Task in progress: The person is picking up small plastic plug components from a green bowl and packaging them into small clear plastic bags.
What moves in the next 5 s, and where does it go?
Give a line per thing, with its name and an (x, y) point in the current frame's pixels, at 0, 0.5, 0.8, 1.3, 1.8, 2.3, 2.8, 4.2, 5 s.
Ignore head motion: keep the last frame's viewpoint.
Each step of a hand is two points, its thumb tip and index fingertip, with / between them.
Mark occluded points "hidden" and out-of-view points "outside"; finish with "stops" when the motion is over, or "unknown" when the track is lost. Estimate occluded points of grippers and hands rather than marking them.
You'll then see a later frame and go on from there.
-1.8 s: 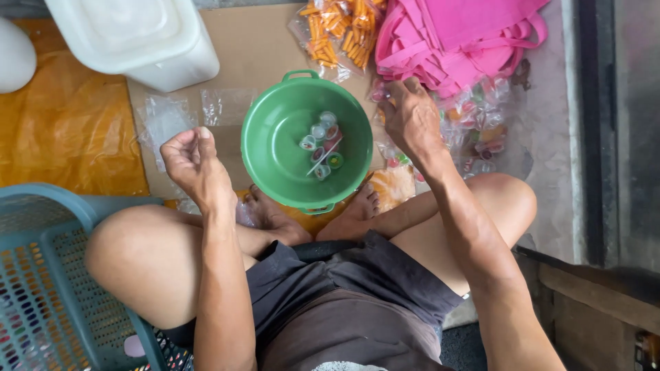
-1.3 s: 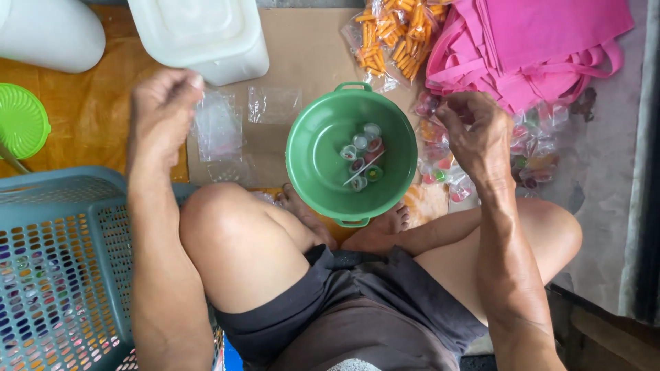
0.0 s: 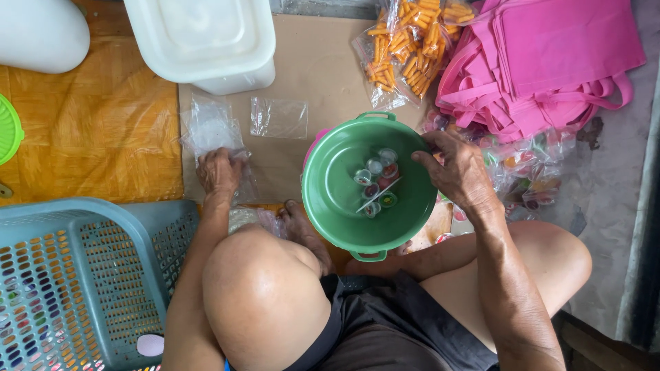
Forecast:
small clear zip bag: (213, 129) (213, 129) (212, 129) (198, 146) (322, 162) (301, 149) (324, 153) (325, 161) (343, 144)
small whitish plastic cup plug: (363, 177) (363, 177) (363, 177) (363, 177) (363, 177) (364, 178) (364, 178) (374, 173) (375, 171)
left hand: (238, 160)/(229, 161) (255, 164)/(233, 162) (244, 161)/(233, 163) (188, 141)/(165, 140) (330, 155)/(316, 158) (305, 142)/(296, 153) (331, 150)/(323, 161) (370, 179)/(355, 149) (345, 166)/(348, 142)
right hand: (413, 156)/(422, 141) (416, 158)/(424, 140) (414, 161)/(422, 142) (412, 165)/(424, 139) (366, 175)/(367, 174) (347, 161)/(346, 144) (359, 182)/(366, 159) (370, 167)/(378, 155) (378, 171)/(392, 158)

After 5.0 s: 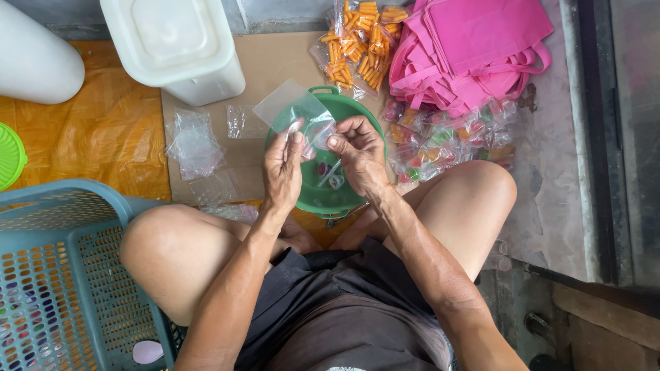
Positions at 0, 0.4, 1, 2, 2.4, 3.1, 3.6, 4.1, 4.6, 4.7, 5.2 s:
small clear zip bag: (293, 115) (302, 131) (292, 135) (295, 133) (286, 135) (280, 131) (291, 138) (291, 133) (277, 130) (277, 131) (284, 131)
small whitish plastic cup plug: (325, 137) (324, 128) (319, 134) (297, 131) hidden hidden hidden hidden (268, 123) (269, 124) hidden
small purple plastic cup plug: (323, 169) (323, 169) (323, 169) (323, 169) (323, 169) (333, 139) (330, 139) (312, 141) (289, 139) stops
small whitish plastic cup plug: (336, 181) (336, 181) (336, 181) (336, 181) (336, 181) (336, 181) (336, 181) (336, 181) (332, 166) (331, 162) (326, 145)
left hand: (298, 135)/(301, 119) (320, 145)/(312, 122) (313, 138)/(304, 123) (320, 140)/(302, 112) (306, 130)/(287, 114) (301, 124)/(284, 114) (314, 130)/(298, 120) (312, 129)/(294, 116) (290, 122)/(282, 116) (291, 123)/(284, 116) (285, 120)/(292, 119)
right hand: (328, 138)/(339, 127) (323, 146)/(331, 124) (322, 150)/(331, 136) (336, 137)/(336, 137) (323, 134)/(318, 120) (322, 148)/(329, 133) (329, 150)/(324, 136) (313, 150)/(314, 137) (342, 173)/(341, 171) (331, 178)/(333, 175) (336, 142)/(334, 141)

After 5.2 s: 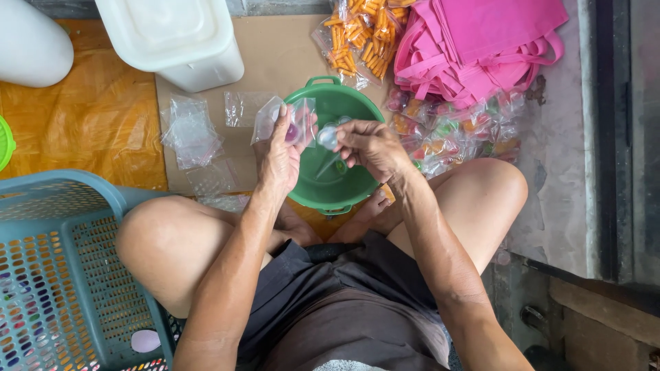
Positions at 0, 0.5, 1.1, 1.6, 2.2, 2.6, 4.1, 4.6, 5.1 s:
small clear zip bag: (284, 122) (293, 126) (283, 125) (292, 124) (292, 124) (291, 126) (321, 151) (322, 163) (318, 158)
small purple plastic cup plug: (291, 133) hidden hidden hidden hidden hidden (329, 167) (331, 183) (330, 174)
small whitish plastic cup plug: (328, 137) (308, 118) (295, 117) hidden hidden hidden hidden hidden hidden
small green plastic cup plug: (340, 167) (340, 167) (339, 144) (337, 120) (314, 132) (315, 134) (330, 156) (327, 159) (325, 161)
left hand: (286, 109)/(292, 109) (313, 123)/(299, 110) (306, 118)/(287, 110) (309, 118)/(296, 108) (307, 115)/(294, 105) (306, 121)/(291, 110) (316, 141)/(317, 141) (315, 141)/(317, 144) (305, 138)/(310, 140)
right hand: (338, 133)/(336, 133) (334, 125)/(329, 116) (339, 162)/(340, 157) (344, 124)/(352, 112) (324, 138)/(325, 133) (308, 141)/(318, 130) (341, 137)/(339, 144) (330, 145)/(333, 147) (339, 134)/(336, 138)

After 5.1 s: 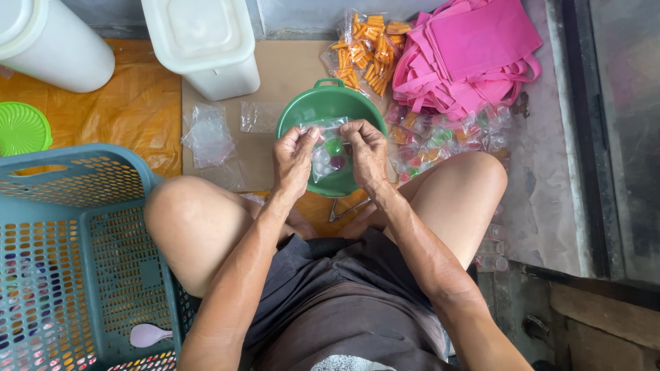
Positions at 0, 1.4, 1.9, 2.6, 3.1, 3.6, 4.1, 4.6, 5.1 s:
small clear zip bag: (327, 149) (336, 154) (342, 159) (357, 159) (374, 159) (367, 156) (347, 114) (278, 114) (288, 116)
small purple plastic cup plug: (337, 162) (349, 169) hidden hidden hidden hidden hidden hidden hidden
small green plastic cup plug: (333, 147) (341, 156) (347, 164) (366, 166) (382, 169) (372, 166) (346, 130) (288, 121) (300, 122)
small red plastic cup plug: hidden hidden hidden hidden hidden hidden hidden (334, 129) (320, 136)
small red plastic cup plug: hidden hidden hidden hidden hidden hidden hidden (318, 133) (306, 148)
metal tongs: (346, 209) (346, 209) (346, 209) (346, 209) (346, 209) (346, 209) (346, 209) (346, 209) (364, 190)
left hand: (317, 129)/(320, 133) (335, 138)/(334, 140) (351, 147)/(332, 127) (353, 151)/(343, 134) (361, 144)/(350, 134) (377, 145)/(364, 126) (342, 114)/(324, 102) (273, 105)/(252, 100) (285, 104)/(263, 102)
right hand: (346, 129)/(343, 133) (344, 137)/(343, 140) (357, 144)/(354, 144) (384, 142)/(380, 150) (391, 145)/(393, 144) (383, 148)/(382, 145) (354, 184)/(347, 194) (369, 155)/(382, 157) (338, 213)/(345, 208)

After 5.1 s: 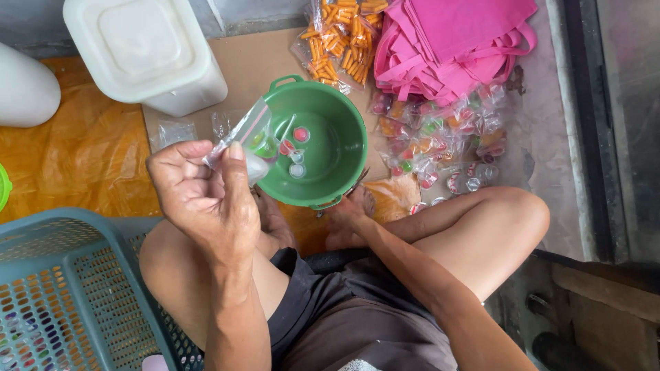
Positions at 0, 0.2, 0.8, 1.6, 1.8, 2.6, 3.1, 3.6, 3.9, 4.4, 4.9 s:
small clear zip bag: (247, 142) (246, 140) (250, 135) (288, 154) (337, 168) (443, 122) (459, 114) stops
small clear zip bag: hidden hidden hidden hidden hidden hidden (183, 156) (183, 156) (182, 156) (178, 155) (236, 141)
small green plastic cup plug: (263, 145) (263, 143) (266, 143) (294, 169) (339, 181) (451, 129) (462, 113) stops
metal tongs: (362, 195) (365, 184) (370, 162) (372, 163) (372, 163) (372, 163) hidden hidden hidden hidden hidden
left hand: (233, 143)/(206, 146) (234, 147)/(206, 148) (235, 148)/(201, 140) (267, 149)/(247, 137) (323, 158)/(309, 142) (314, 162)/(296, 148) (154, 150)/(156, 145) (184, 173)/(186, 173) (176, 171)/(174, 167) (154, 166)/(152, 166) (177, 154)/(158, 155)
right hand: (330, 209)/(338, 202) (320, 188)/(326, 188) (339, 192)/(345, 181) (321, 216)/(325, 214) (369, 165)/(359, 169) (469, 120)/(460, 122) (443, 171)/(454, 163) (424, 171)/(434, 167) (423, 166)/(433, 160) (431, 169)/(444, 163) (240, 150)/(239, 141)

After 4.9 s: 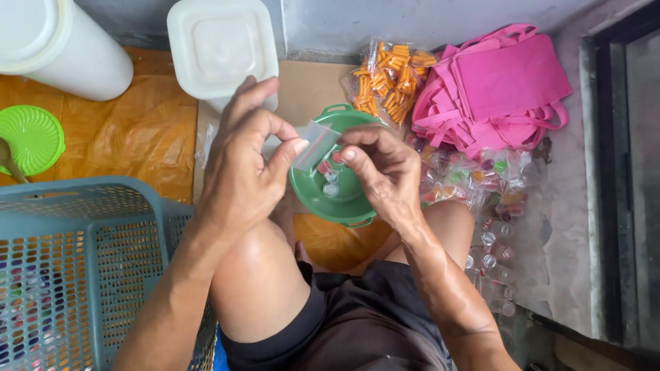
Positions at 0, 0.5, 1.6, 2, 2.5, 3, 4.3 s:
small clear zip bag: (312, 144) (343, 128) (319, 141) (321, 136) (314, 141) (308, 137) (306, 131)
small red plastic cup plug: (336, 158) hidden (350, 144) (341, 141) (315, 138) (303, 137) (298, 123)
small red plastic cup plug: (325, 166) hidden hidden hidden (330, 150) (319, 140) (300, 136)
small whitish plastic cup plug: (331, 176) (331, 176) (331, 176) (331, 176) (331, 176) hidden (323, 132)
left hand: (299, 144)/(287, 141) (357, 155)/(356, 153) (333, 137)/(327, 148) (351, 148)/(334, 131) (327, 131)/(321, 131) (325, 137)/(311, 125) (325, 139)/(312, 130)
right hand: (346, 153)/(345, 144) (390, 133)/(389, 148) (341, 154)/(352, 147) (348, 146)/(348, 139) (349, 148)/(341, 145) (338, 167)/(340, 163) (347, 174)/(351, 166)

